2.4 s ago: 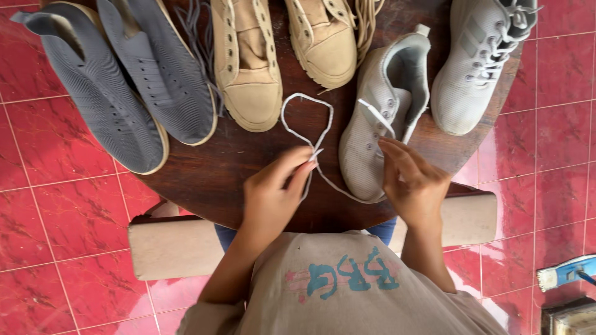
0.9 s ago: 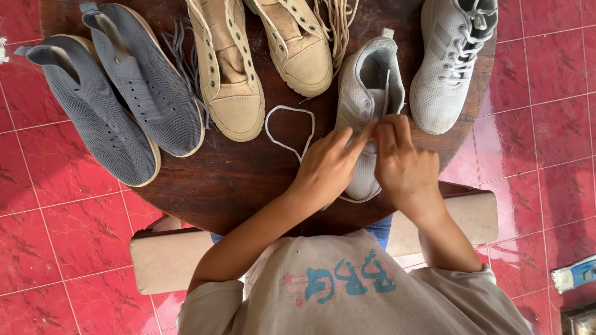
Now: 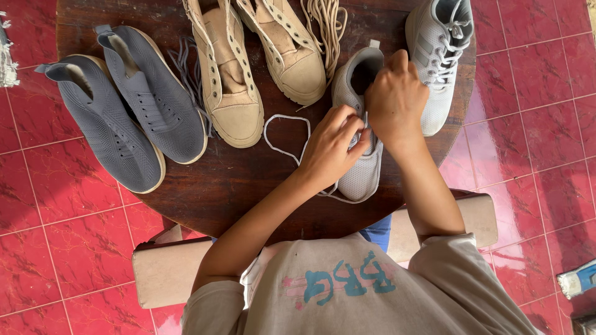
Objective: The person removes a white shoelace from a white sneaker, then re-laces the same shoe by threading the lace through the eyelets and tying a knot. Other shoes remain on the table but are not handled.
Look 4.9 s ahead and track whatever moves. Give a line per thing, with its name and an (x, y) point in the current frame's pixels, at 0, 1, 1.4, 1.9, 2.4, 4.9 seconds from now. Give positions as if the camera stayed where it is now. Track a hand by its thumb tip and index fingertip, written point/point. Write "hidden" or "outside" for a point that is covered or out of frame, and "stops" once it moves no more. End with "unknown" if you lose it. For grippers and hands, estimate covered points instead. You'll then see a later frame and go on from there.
white shoelace: (296, 158) (300, 161) (297, 156) (295, 155) (345, 175) hidden
left hand: (369, 136)/(359, 131) (371, 122)/(365, 119) (368, 115)/(374, 102) (368, 115)/(370, 105) (342, 198)/(329, 154) (365, 165)/(336, 118)
right hand: (380, 85)/(388, 82) (383, 111)/(383, 100) (381, 106)/(382, 99) (380, 106)/(380, 98) (380, 94)/(381, 95) unknown

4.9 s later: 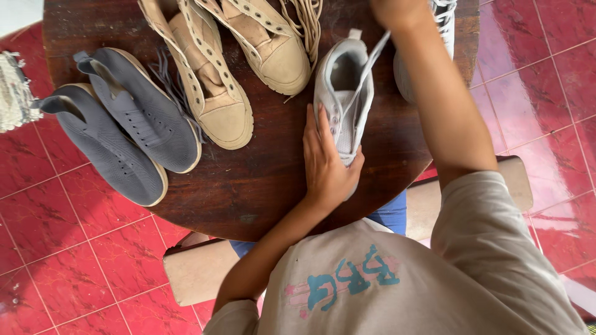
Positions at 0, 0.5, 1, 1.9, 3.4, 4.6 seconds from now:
white shoelace: hidden hidden (363, 53) (352, 94) (280, 140) (342, 155)
left hand: (358, 149)/(318, 106) (350, 131)/(344, 99) (343, 130)/(333, 131) (360, 151)/(353, 130) (232, 104)/(186, 88) (320, 156)/(313, 153)

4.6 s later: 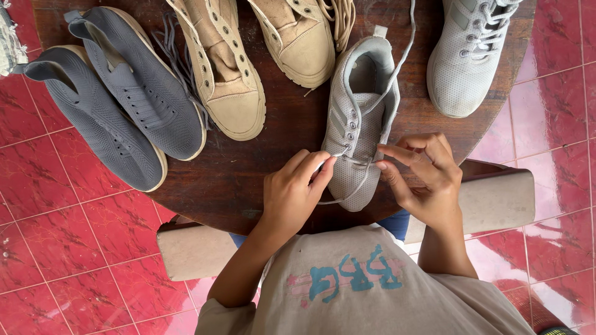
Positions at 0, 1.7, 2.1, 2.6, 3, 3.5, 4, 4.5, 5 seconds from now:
white shoelace: (359, 164) (380, 100) (390, 79) (379, 87) (381, 72) (377, 79) (418, 142) (416, 159) (420, 163)
white mesh sneaker: (361, 126) (365, 114) (367, 113) (370, 114) (371, 114) (372, 116) (374, 119) (381, 123) (381, 123)
left hand: (334, 162)/(327, 157) (389, 185)/(330, 115) (385, 166)/(332, 106) (381, 170)/(336, 112) (387, 173)/(338, 115) (381, 171)/(337, 117) (384, 172)/(356, 121) (475, 222)/(480, 200) (413, 153)/(420, 131)
right hand: (376, 164)/(383, 146) (420, 52)/(411, 41) (383, 104)/(373, 101) (394, 69)/(393, 58) (373, 88)/(382, 83) (375, 100)/(384, 87) (595, 102)/outside (505, 138)/(520, 151) (420, 179)/(435, 186)

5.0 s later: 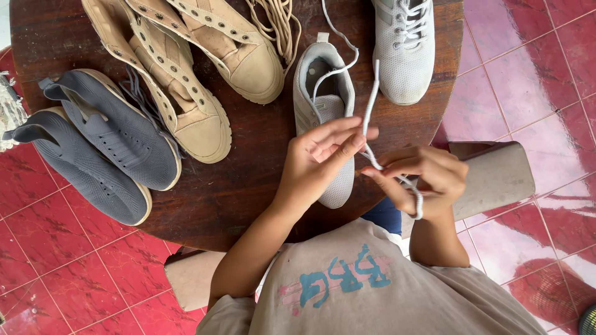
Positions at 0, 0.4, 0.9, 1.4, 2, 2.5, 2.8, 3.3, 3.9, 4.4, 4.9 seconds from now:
white shoelace: (369, 149) (373, 149) (352, 143) (343, 153) (330, 122) (344, 130) (345, 119) (348, 100) (344, 115) (341, 105) (347, 108)
left hand: (359, 141)/(363, 120) (371, 162)/(372, 152) (331, 143)/(338, 133) (334, 144)/(343, 135) (317, 104)/(315, 91) (362, 173)/(301, 107) (354, 172)/(298, 124) (345, 162)/(337, 151) (327, 149)/(328, 157) (325, 126)/(331, 114) (316, 116)/(312, 114)
right hand: (373, 164)/(386, 167) (398, 131)/(398, 116) (369, 140)/(372, 135) (355, 154)/(360, 150) (346, 142)/(337, 125) (338, 99)/(350, 102) unknown

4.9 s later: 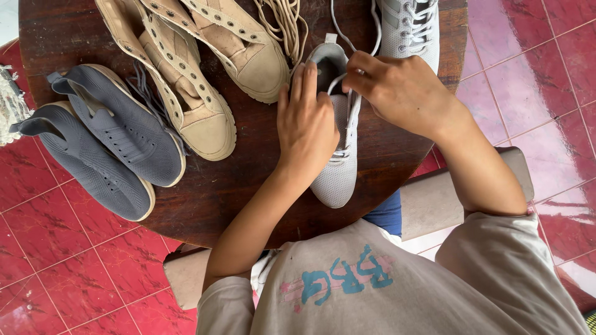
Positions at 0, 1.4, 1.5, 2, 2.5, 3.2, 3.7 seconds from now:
white shoelace: (352, 107) (352, 84) (345, 67) (347, 94) (320, 133) (334, 147) (337, 141)
left hand: (320, 116)/(317, 113) (333, 110)/(328, 103) (329, 102)/(324, 89) (319, 93)/(326, 73) (302, 122)/(319, 95) (321, 146)/(317, 146) (328, 142)/(323, 139)
right hand: (369, 89)/(350, 83) (490, 34)/(465, 42) (450, 24)/(433, 34) (372, 35)/(386, 6) (346, 168)/(326, 163) (347, 112)/(342, 104) (340, 133)/(332, 122)

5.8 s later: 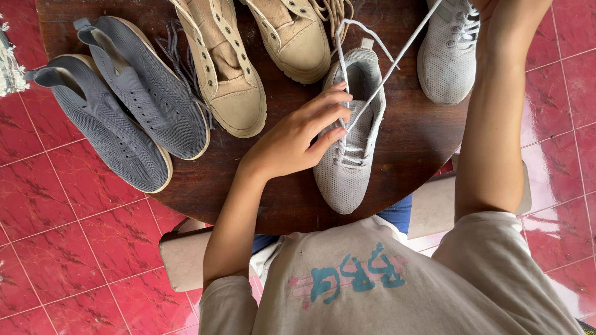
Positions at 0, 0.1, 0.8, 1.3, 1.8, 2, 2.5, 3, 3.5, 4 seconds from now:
white shoelace: hidden hidden (351, 129) (348, 130) (354, 127) (353, 129) (349, 138) (346, 127) (346, 135) (343, 142)
left hand: (346, 136)/(344, 123) (347, 146)/(346, 124) (329, 149)/(340, 139) (335, 151)/(340, 138) (348, 144)/(352, 136) (341, 146)/(341, 143) (339, 142)/(364, 115) (331, 144)/(325, 139) (339, 144)/(332, 144) (339, 148)/(334, 147)

